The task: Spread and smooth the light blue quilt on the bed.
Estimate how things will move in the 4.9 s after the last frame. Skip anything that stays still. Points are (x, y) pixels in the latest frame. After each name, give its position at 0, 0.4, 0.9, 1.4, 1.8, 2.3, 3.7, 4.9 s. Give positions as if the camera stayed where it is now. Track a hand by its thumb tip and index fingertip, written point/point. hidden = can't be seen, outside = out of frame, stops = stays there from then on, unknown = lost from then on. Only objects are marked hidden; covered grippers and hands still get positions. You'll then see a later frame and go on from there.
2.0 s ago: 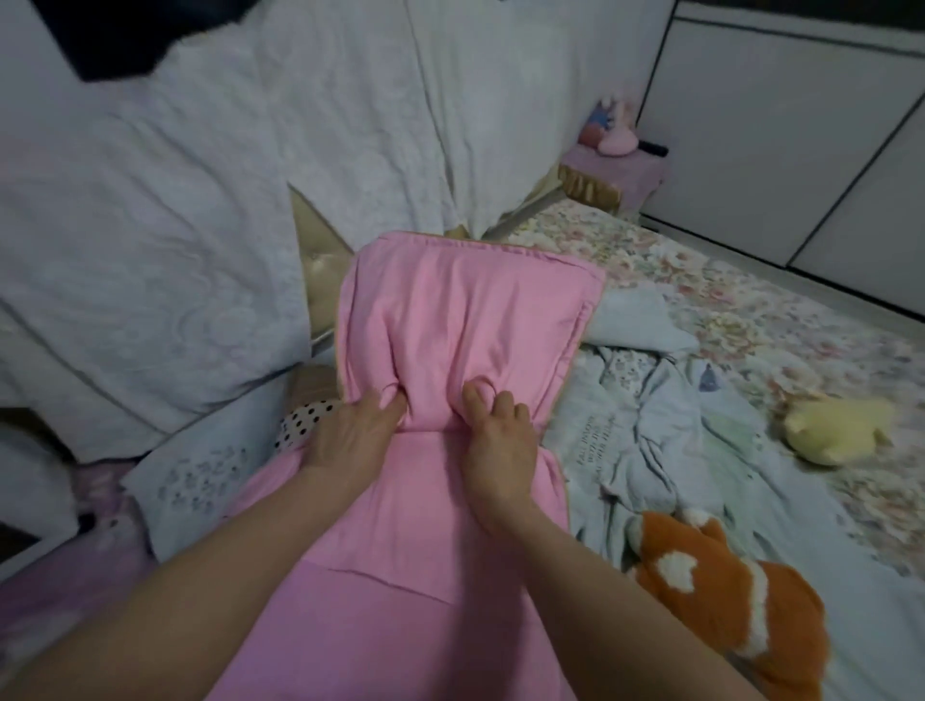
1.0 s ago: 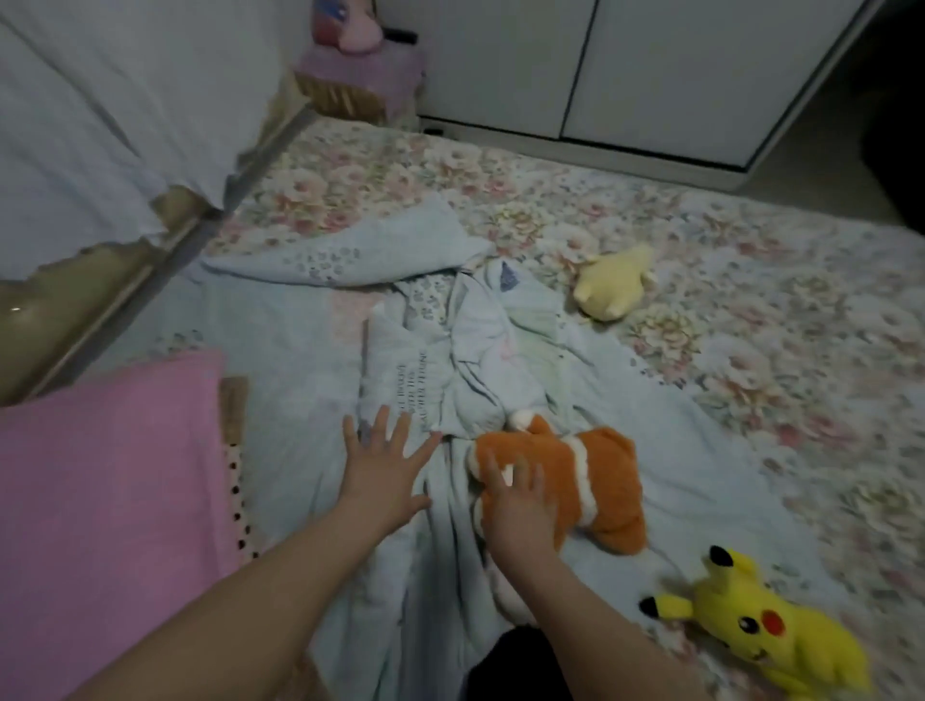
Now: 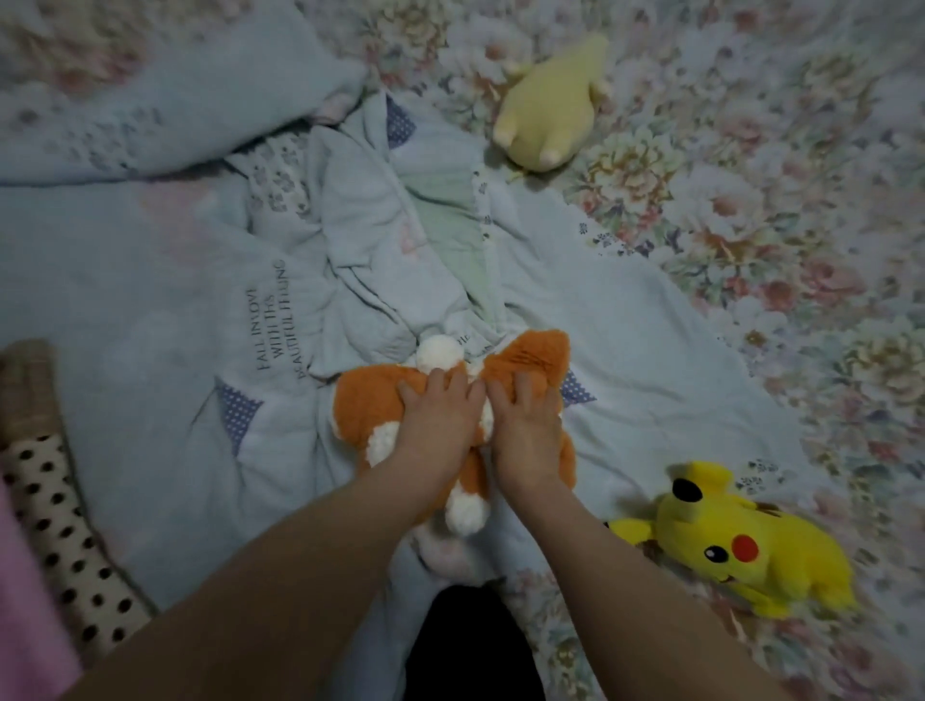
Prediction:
orange and white plush dog: (455, 422) (10, 589) outside outside (6, 575) stops
Pikachu plush toy: (752, 546) (752, 546) (752, 546) (752, 546) (752, 546) (752, 546) (438, 519) outside
left hand: (456, 423)/(465, 391) outside outside outside outside (580, 545)/(638, 440) (484, 508)/(425, 375) outside
right hand: (492, 432)/(484, 396) (75, 592)/(0, 542) outside outside (19, 646)/outside (645, 586)/(667, 474) (459, 461)/(466, 441) outside

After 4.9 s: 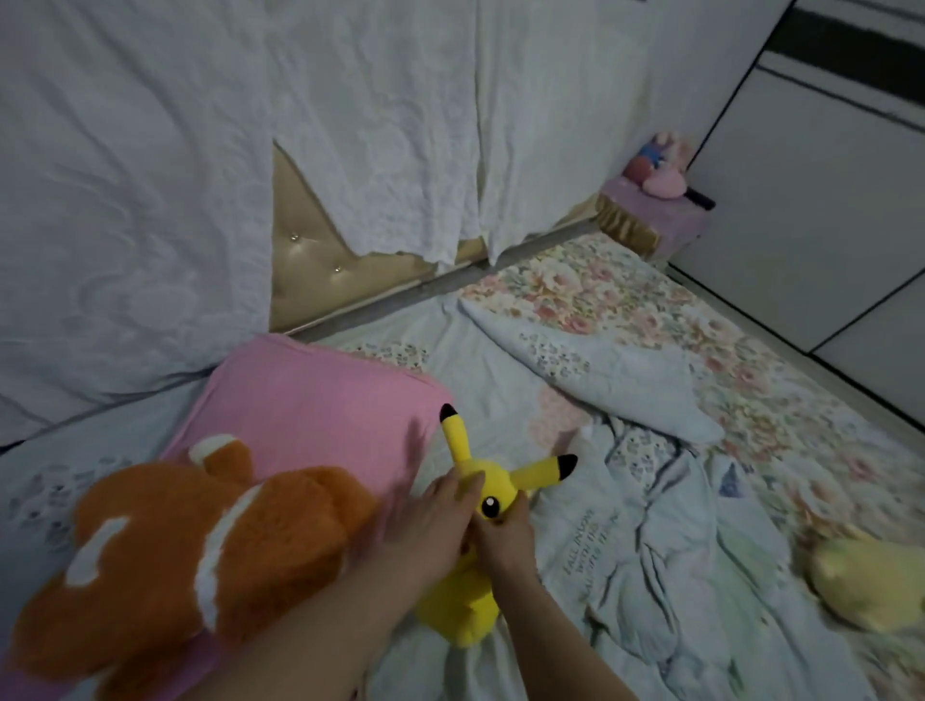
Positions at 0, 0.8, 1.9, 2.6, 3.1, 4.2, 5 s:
Pikachu plush toy: (474, 549) (455, 554) stops
pale yellow plush toy: (870, 581) (870, 581) (870, 581) (868, 668) (792, 685) (509, 443) (480, 420)
left hand: (460, 525)/(481, 463) (597, 572)/(622, 535) (778, 671)/(789, 622) (788, 610)/(754, 560) (801, 673)/(772, 648) (519, 449)/(491, 440) (491, 445)/(480, 395)
right hand: (459, 499)/(514, 489) (610, 588)/(620, 550) (801, 651)/(833, 627) (791, 695)/(775, 660) outside (548, 470)/(556, 462) (524, 472)/(534, 435)

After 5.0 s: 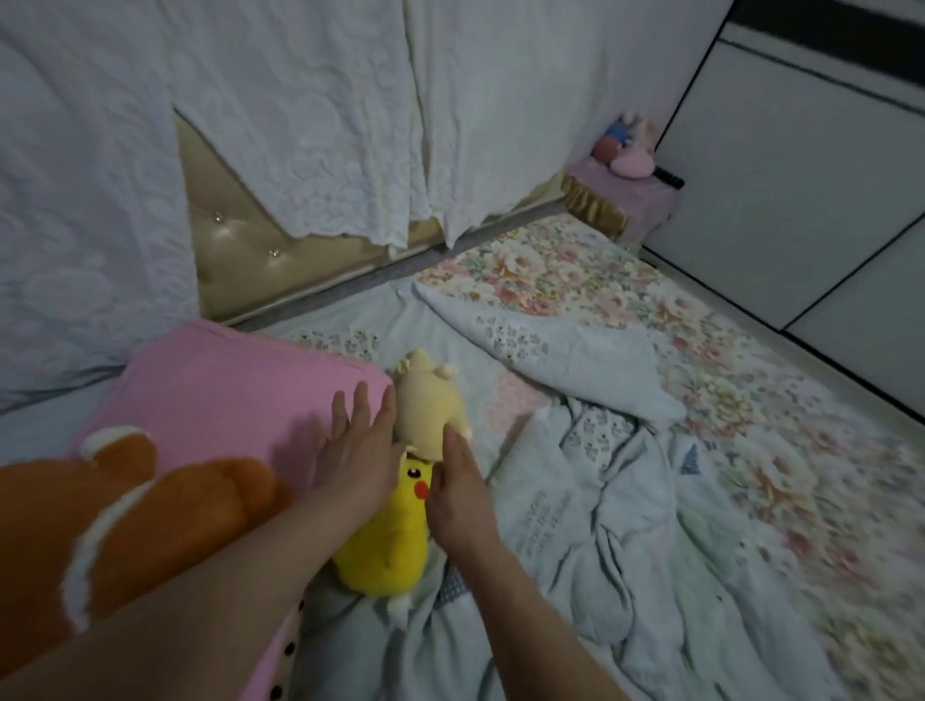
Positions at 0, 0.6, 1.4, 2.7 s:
left hand: (399, 431)/(386, 376) (211, 646)/(255, 537) outside outside
right hand: (436, 458)/(450, 416) (293, 685)/(334, 571) outside outside

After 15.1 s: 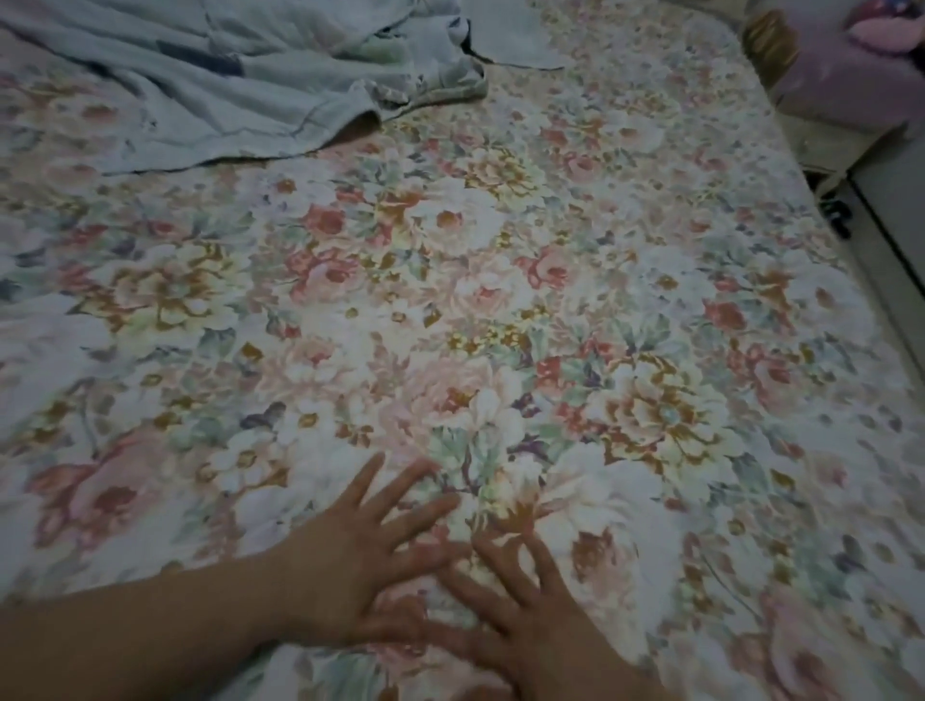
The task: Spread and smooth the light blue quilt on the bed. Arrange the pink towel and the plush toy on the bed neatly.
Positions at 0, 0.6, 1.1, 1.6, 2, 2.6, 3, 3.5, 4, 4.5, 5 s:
left hand: (420, 618)/(464, 539) (431, 664)/(485, 571) outside unknown
right hand: (460, 675)/(428, 605) outside/(460, 602) outside unknown

